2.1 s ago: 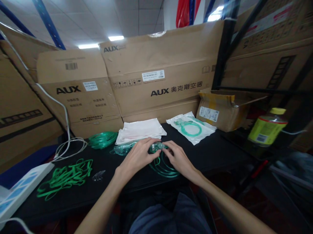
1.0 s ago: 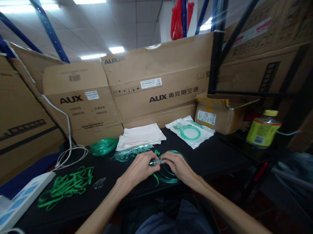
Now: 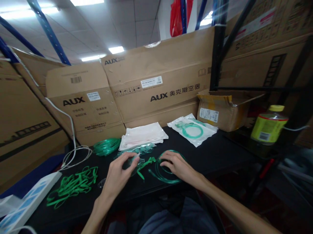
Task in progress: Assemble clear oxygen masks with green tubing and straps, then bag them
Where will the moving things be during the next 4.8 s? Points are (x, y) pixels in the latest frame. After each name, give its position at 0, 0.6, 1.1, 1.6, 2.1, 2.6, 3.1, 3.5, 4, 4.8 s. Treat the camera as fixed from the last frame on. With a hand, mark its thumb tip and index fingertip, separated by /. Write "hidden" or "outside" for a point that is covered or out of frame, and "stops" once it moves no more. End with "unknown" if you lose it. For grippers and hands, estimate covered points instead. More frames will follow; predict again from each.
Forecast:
clear oxygen mask: (131, 162) (133, 167) (133, 170) stops
coil of green tubing: (169, 167) (173, 173) (174, 174) (173, 170) (175, 169) (176, 176) (177, 180) (174, 163) (109, 126) (108, 136)
green elastic strap: (145, 165) (146, 160) stops
left hand: (138, 158)/(138, 158) (139, 164)/(139, 157) (159, 193)/(161, 187) (158, 165)/(164, 165) (164, 164)/(165, 163) (164, 167)/(165, 161) (168, 170)/(169, 164) (165, 156)/(167, 154) (102, 124)/(101, 126) unknown
right hand: (161, 161)/(158, 162) (166, 158)/(163, 160) (168, 159)/(164, 160) (167, 164)/(163, 167) (166, 165)/(162, 167) (195, 178)/(203, 197) (185, 184)/(188, 187) (182, 163)/(187, 166) (174, 145)/(173, 145) (175, 149)/(173, 151)

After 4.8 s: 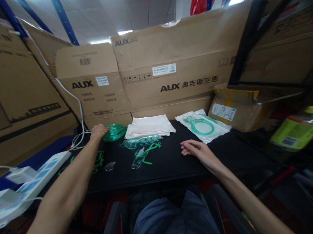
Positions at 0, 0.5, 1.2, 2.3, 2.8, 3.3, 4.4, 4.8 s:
clear oxygen mask: (138, 159) (138, 159) (168, 154) (167, 155) (167, 158) (169, 157) (166, 163) (166, 163)
coil of green tubing: (116, 123) (114, 131) stops
green elastic strap: (151, 150) (151, 150) (169, 145) (163, 160) (165, 162) (164, 163) (167, 173) (162, 170)
small metal nose clip: hidden hidden hidden (158, 154) (160, 157) (162, 154) (161, 162) (157, 162)
right hand: (184, 143)/(181, 145) (183, 144)/(180, 148) (160, 155)/(164, 151) (162, 157)/(161, 152) (163, 160)/(162, 155) (163, 156)/(163, 154) (164, 154)/(165, 167) (162, 171)/(161, 162)

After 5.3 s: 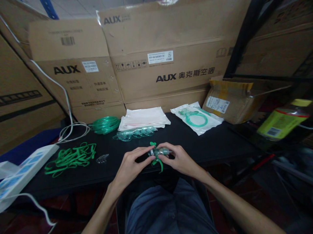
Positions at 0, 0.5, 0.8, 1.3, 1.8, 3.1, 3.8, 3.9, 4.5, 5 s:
clear oxygen mask: (161, 152) (162, 153) (161, 154) (159, 155) (159, 150) (164, 143) (168, 138) (167, 139) (169, 137) (170, 139)
green elastic strap: (157, 161) (158, 159) (158, 159) (159, 161) (159, 156) (161, 152) (159, 152) (160, 156) (160, 177) (77, 133)
small metal nose clip: (152, 153) (154, 155) (151, 154) (113, 154) (107, 153) hidden hidden hidden hidden hidden
left hand: (154, 158)/(156, 147) (155, 160)/(158, 152) (152, 157)/(156, 150) (117, 158)/(117, 152) (108, 159)/(109, 148) (159, 156)/(160, 162) (157, 145)/(158, 142) (161, 145)/(161, 146) (165, 164)/(164, 173) (74, 128)/(74, 131)
right hand: (158, 157)/(155, 151) (158, 153)/(156, 153) (158, 154)/(155, 153) (158, 154)/(156, 153) (160, 151)/(156, 146) (163, 146)/(160, 135) (166, 144)/(165, 131) (165, 145)/(165, 132) (169, 143)/(168, 131) (167, 143)/(168, 132)

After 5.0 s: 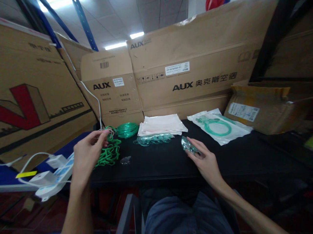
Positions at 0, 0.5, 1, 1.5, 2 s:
clear oxygen mask: (189, 146) (188, 144) (171, 129) (166, 136) (164, 137)
green elastic strap: (110, 135) (100, 155) hidden hidden hidden
left hand: (109, 132)/(107, 134) (98, 142)/(95, 144) (164, 133)/(165, 130) (165, 137)/(165, 133) (165, 138)/(165, 134)
right hand: (186, 150)/(186, 139) (188, 147)/(187, 136) (174, 132)/(170, 124) (172, 139)/(168, 133) (170, 137)/(164, 134)

